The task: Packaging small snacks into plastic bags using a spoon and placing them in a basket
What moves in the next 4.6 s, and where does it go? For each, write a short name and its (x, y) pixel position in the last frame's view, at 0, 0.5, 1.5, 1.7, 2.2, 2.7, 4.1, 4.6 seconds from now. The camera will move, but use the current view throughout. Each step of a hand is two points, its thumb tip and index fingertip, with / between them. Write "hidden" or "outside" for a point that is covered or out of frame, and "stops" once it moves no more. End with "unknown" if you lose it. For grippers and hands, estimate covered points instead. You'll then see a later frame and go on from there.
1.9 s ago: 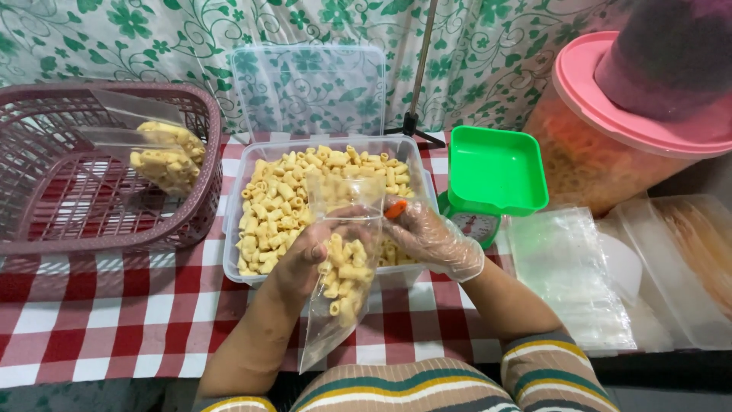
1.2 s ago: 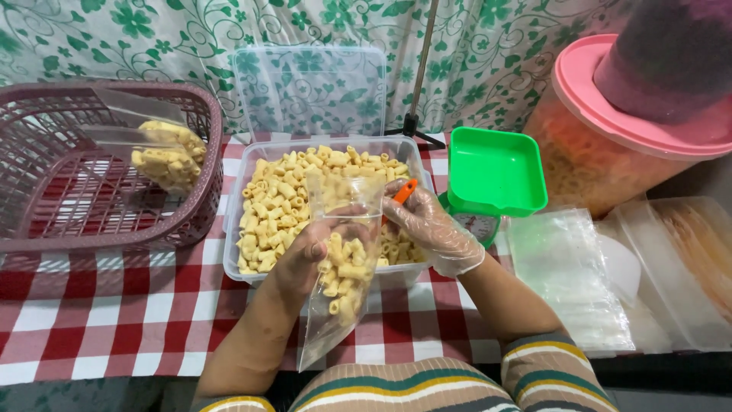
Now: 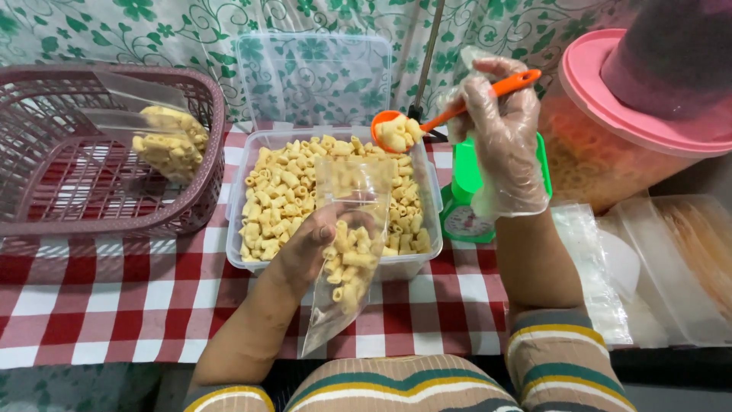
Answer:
orange plastic spoon: (448, 114) (388, 184) (381, 225) (398, 200) (401, 190) (445, 132) (386, 212) (400, 196)
right hand: (473, 82)/(477, 71) (436, 163)/(425, 159) (364, 226)/(364, 227) (378, 204)/(371, 206) (406, 172)/(404, 162) (469, 106)/(472, 94) (369, 203)/(362, 187) (396, 190)/(392, 179)

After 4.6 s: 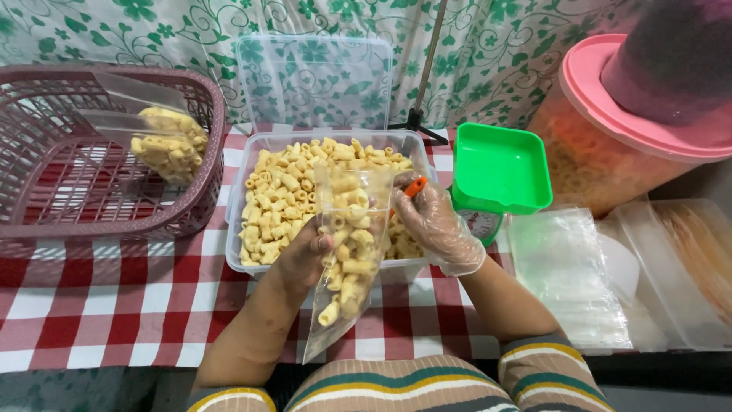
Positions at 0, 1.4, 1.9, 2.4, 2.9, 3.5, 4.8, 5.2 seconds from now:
clear zip bag of snacks: (348, 252) (355, 245) (350, 255) (352, 252) (352, 251) (347, 257) stops
orange plastic spoon: (401, 200) (390, 162) (383, 194) (398, 186) (407, 188) (406, 199) (406, 195) (452, 149)
left hand: (331, 236)/(365, 207) (340, 236)/(369, 208) (338, 237)/(363, 205) (331, 255)/(369, 209) (325, 258)/(369, 209) (325, 277)/(370, 213) (326, 300)/(368, 209) (324, 282)/(371, 211)
right hand: (397, 194)/(394, 183) (401, 157)/(398, 143) (405, 219)/(391, 206) (429, 227)/(409, 211) (429, 206)/(430, 203) (442, 222)/(439, 221) (406, 177)/(403, 162) (475, 122)/(482, 106)

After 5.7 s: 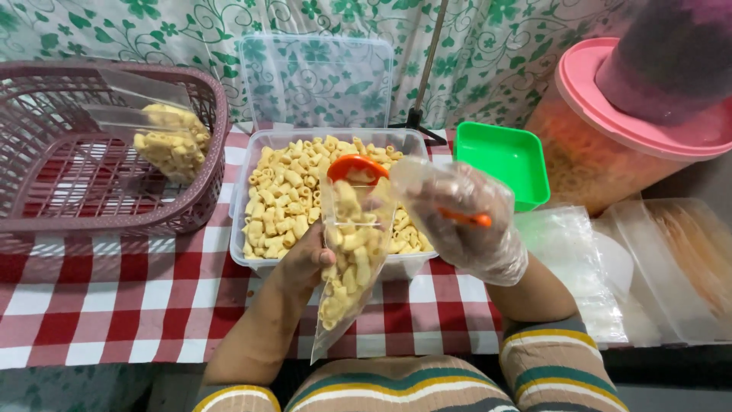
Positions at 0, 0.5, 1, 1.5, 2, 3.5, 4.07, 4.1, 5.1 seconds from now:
clear zip bag of snacks: (355, 252) (344, 252) (333, 270) (378, 297) (391, 312) (460, 258) (441, 196) (438, 195) (400, 156)
orange plastic spoon: (400, 190) (391, 187) (396, 223) (404, 231) stops
left hand: (337, 262)/(375, 203) (325, 287)/(364, 210) (325, 307)/(377, 210) (342, 341)/(409, 257) (354, 345)/(415, 276) (388, 284)/(394, 273) (359, 252)/(359, 235) (357, 248)/(357, 234) (320, 203)/(312, 212)
right hand: (418, 198)/(411, 191) (400, 188)/(389, 178) (390, 228)/(383, 223) (444, 295)/(435, 222) (436, 323)/(443, 311) (553, 240)/(550, 248) (575, 158)/(575, 165) (569, 156)/(567, 163) (501, 154)/(535, 182)

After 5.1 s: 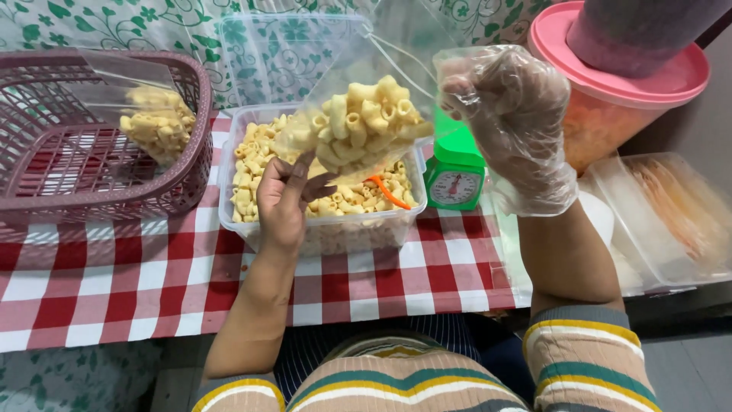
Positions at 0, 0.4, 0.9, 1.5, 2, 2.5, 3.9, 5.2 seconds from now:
clear zip bag of snacks: (372, 109) (372, 114) (375, 138) (371, 119) (365, 120) (374, 112) (368, 123) (351, 152)
left hand: (303, 169)/(297, 179) (292, 183)/(300, 169) (315, 195)/(317, 189) (281, 187)/(297, 171) (292, 179)/(295, 186) (320, 208)/(304, 185) (295, 189)/(251, 165) (394, 190)/(294, 109)
right hand: (455, 82)/(491, 111) (469, 60)/(475, 69) (473, 75)/(471, 79) (468, 69)/(474, 86) (452, 82)/(478, 116) (477, 59)/(477, 93) (456, 82)/(470, 124) (491, 171)/(481, 101)

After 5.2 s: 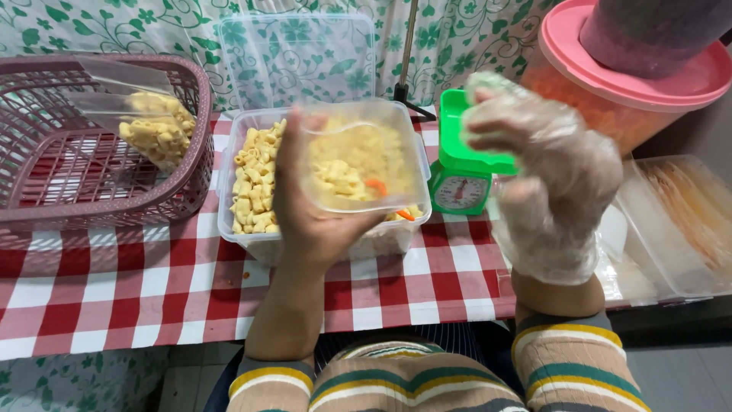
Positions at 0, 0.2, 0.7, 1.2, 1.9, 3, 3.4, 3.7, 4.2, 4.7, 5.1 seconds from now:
clear zip bag of snacks: (352, 166) (280, 194) (311, 246) (320, 265) (322, 258) (341, 251) (345, 239) (349, 219) (343, 217) (342, 229) (341, 233)
orange plastic spoon: (387, 197) (387, 197) (387, 197) (355, 178) (360, 164) (395, 141) (432, 68) (418, 55) (400, 134) (366, 171) (381, 161)
left hand: (397, 203)/(291, 124) (350, 241)/(205, 135) (306, 301)/(297, 160) (311, 298)/(322, 186) (314, 300)/(326, 188) (355, 270)/(336, 181) (356, 237)/(341, 166) (362, 221)/(342, 147) (354, 240)/(348, 165) (351, 227)/(343, 155) (351, 230)/(348, 157)
right hand: (501, 196)/(490, 119) (413, 208)/(393, 141) (385, 210)/(376, 205) (374, 218)/(368, 208) (376, 159)/(373, 169) (412, 122)/(417, 115) (461, 28)/(468, 24) (444, 12)/(452, 12) (439, 205)/(415, 191) (364, 175)/(365, 172) (375, 167)/(372, 166)

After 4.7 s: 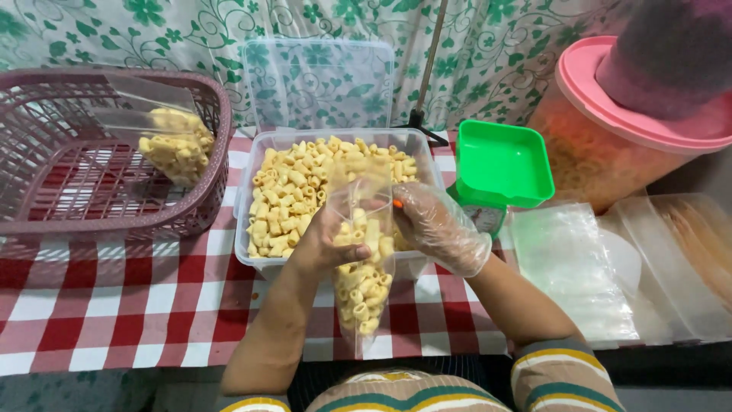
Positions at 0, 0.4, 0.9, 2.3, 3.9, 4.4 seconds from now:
clear zip bag of snacks: (361, 257) (361, 262) (360, 257) (364, 261) (360, 247) (357, 218)
orange plastic spoon: (396, 205) (407, 194) (409, 199) (414, 141) (403, 234) (403, 234)
left hand: (372, 256)/(365, 182) (372, 260)/(370, 184) (371, 259)/(366, 187) (369, 255)/(379, 211) (364, 260)/(364, 187) (365, 235)/(359, 182)
right hand: (387, 203)/(388, 201) (396, 195)/(393, 194) (408, 180)/(405, 171) (424, 127)/(425, 117) unknown

